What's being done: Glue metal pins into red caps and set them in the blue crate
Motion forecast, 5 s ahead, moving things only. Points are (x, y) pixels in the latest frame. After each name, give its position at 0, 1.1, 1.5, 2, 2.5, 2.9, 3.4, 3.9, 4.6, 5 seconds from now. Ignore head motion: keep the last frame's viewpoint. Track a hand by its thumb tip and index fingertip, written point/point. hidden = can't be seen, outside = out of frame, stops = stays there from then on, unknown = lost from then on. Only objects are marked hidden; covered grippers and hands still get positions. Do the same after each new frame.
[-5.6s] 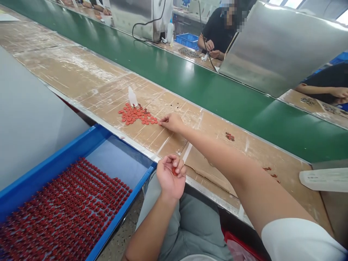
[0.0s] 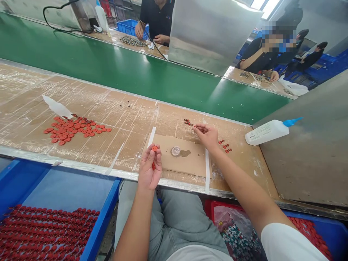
red cap: (155, 148) (155, 149) (158, 150) (172, 156) (172, 157) (171, 157) (170, 158) (172, 158) (174, 158) (175, 158)
dark red metal pin: (198, 128) (178, 147) (181, 144) (183, 151) (177, 155) (176, 155) (175, 156) (176, 157) (178, 157) (179, 157)
left hand: (154, 152)/(152, 146) (154, 152)/(153, 146) (158, 153)/(157, 148) (171, 158)/(172, 154) (170, 159)/(172, 154) (169, 159)/(170, 154) (169, 160)/(170, 156) (172, 161)/(171, 156) (175, 162)/(173, 160) (176, 162)/(175, 161)
right hand: (193, 128)/(195, 126) (179, 150)/(177, 146) (182, 147)/(183, 142) (184, 156)/(187, 150) (179, 161)/(181, 153) (177, 161)/(179, 154) (177, 162)/(177, 156) (178, 163)/(178, 157) (179, 162)/(179, 157) (180, 162)/(181, 157)

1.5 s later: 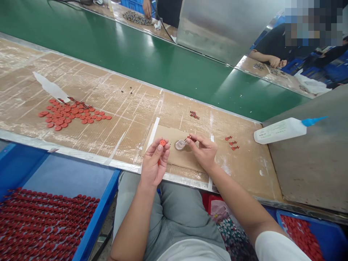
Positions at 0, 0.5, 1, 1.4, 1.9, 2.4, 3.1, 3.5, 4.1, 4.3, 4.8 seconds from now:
red cap: (163, 143) (178, 150) (178, 152) (176, 152) (176, 153) (178, 153) (181, 153) (182, 153) (183, 153) stops
dark red metal pin: (188, 138) (193, 146) (185, 150) (184, 150) (182, 151) (183, 152) (185, 152) (187, 152) (189, 151) (190, 151) (193, 150)
left hand: (162, 146)/(161, 140) (176, 153)/(177, 148) (175, 153)/(177, 148) (174, 153)/(175, 148) (175, 154)/(175, 150) (177, 155)/(176, 150) (180, 157)/(178, 155) (182, 157)/(180, 156) (182, 157)/(180, 154) stops
right hand: (188, 142)/(189, 136) (192, 151)/(195, 144) (185, 156)/(188, 148) (183, 156)/(186, 149) (182, 157)/(184, 151) (183, 158)/(184, 152) (185, 158)/(186, 152) (186, 158)/(188, 152) (187, 157)/(191, 149) (187, 157)/(192, 148) (190, 156)/(194, 149)

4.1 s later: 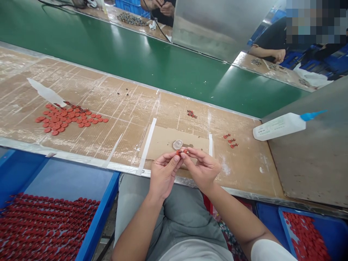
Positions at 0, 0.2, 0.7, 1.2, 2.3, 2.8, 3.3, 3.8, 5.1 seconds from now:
red cap: (178, 153) (179, 153) (180, 153) (180, 156) (240, 152) (233, 150) stops
dark red metal pin: (184, 151) (184, 151) (187, 149) (186, 153) (245, 150) (237, 149) stops
red cap: hidden hidden hidden hidden (170, 172) (171, 172) (170, 172) (176, 175) (181, 163)
red cap: hidden hidden hidden hidden hidden hidden hidden (167, 172) (158, 170)
left hand: (178, 157)/(176, 154) (178, 156)/(176, 154) (177, 155)/(177, 152) (178, 157)/(178, 154) (172, 157)/(181, 153) (170, 155)/(183, 152) (158, 153)/(178, 150) (164, 154)/(178, 153) (178, 164)/(180, 156)
right hand: (183, 157)/(187, 149) (183, 157)/(187, 148) (185, 156)/(190, 148) (184, 157)/(188, 147) (243, 152)/(246, 150) (244, 155)/(250, 151) (173, 180)/(176, 169) (185, 181)/(182, 179) (188, 173)/(186, 173)

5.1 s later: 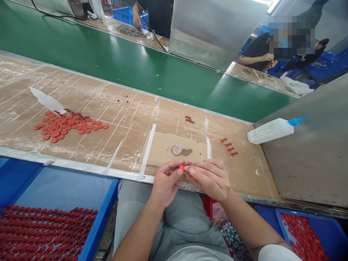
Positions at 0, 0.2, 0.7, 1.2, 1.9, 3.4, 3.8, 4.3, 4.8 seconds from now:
red cap: (182, 167) (179, 147) (125, 126) (111, 127) stops
red cap: (161, 175) (159, 175) (131, 178) (121, 178) (143, 176) (156, 153) (158, 153) stops
dark red metal pin: hidden hidden hidden hidden hidden (192, 123) (192, 129) (183, 144) (181, 145)
left hand: (180, 169)/(182, 161) (147, 157)/(164, 149) (120, 167)/(127, 163) (104, 170)/(115, 155) (136, 163)/(144, 155) (153, 155)/(153, 150) (155, 155)/(155, 150) stops
right hand: (190, 178)/(188, 177) (181, 153)/(178, 148) (126, 130)/(124, 130) (101, 134)/(100, 132) (151, 179)/(153, 166) (193, 124)/(190, 123) (189, 131)/(189, 128) (183, 147)/(182, 142) (181, 149)/(180, 145)

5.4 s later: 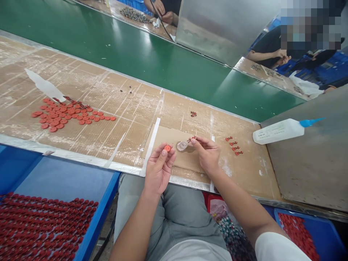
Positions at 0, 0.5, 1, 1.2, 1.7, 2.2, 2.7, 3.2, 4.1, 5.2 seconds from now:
red cap: (167, 148) (176, 152) (174, 153) (173, 152) (174, 153) (176, 153) (179, 155) (180, 156) (183, 156) (186, 159)
dark red metal pin: (191, 138) (187, 149) (181, 150) (180, 150) (179, 151) (181, 151) (184, 153) (186, 154) (189, 153) (193, 154)
left hand: (166, 151)/(166, 145) (174, 154)/(176, 150) (171, 154)/(173, 150) (171, 154)/(172, 150) (172, 155)/(172, 151) (174, 156)/(173, 154) (180, 159)/(178, 155) (180, 160)/(179, 157) (183, 161)/(181, 157) (184, 160)/(183, 158)
right hand: (192, 142)/(194, 137) (186, 155)/(189, 148) (181, 156)/(184, 149) (180, 156)/(183, 149) (180, 158)/(181, 150) (181, 158)/(182, 152) (183, 158)/(186, 152) (183, 158)/(186, 153) (187, 159)/(191, 151) (192, 159)/(194, 150)

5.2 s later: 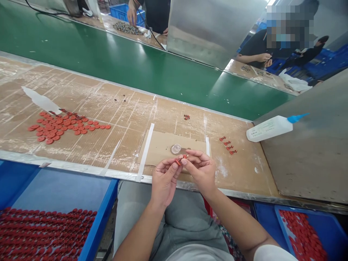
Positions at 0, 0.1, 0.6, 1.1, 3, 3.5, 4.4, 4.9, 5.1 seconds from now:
red cap: (178, 162) (189, 158) (234, 158) (235, 157) (234, 157) (234, 157) (234, 157) hidden hidden
dark red metal pin: (184, 157) (193, 155) (238, 158) (240, 158) (237, 155) (237, 155) (237, 155) hidden hidden
red cap: hidden hidden (176, 176) (182, 177) hidden hidden (202, 162) (151, 144) (145, 145)
left hand: (176, 163)/(175, 161) (172, 160)/(177, 159) (175, 163)/(182, 161) (182, 164)/(188, 163) (228, 211)/(228, 203) (221, 207)/(225, 206) (202, 163)/(201, 155) (149, 146)/(148, 141) (145, 147)/(144, 143)
right hand: (183, 162)/(186, 152) (190, 161)/(194, 152) (236, 161)/(241, 157) (237, 159)/(239, 156) (322, 187)/(324, 188) outside/(344, 213) (208, 162)/(200, 153) (187, 115)/(190, 118) (184, 116)/(187, 117)

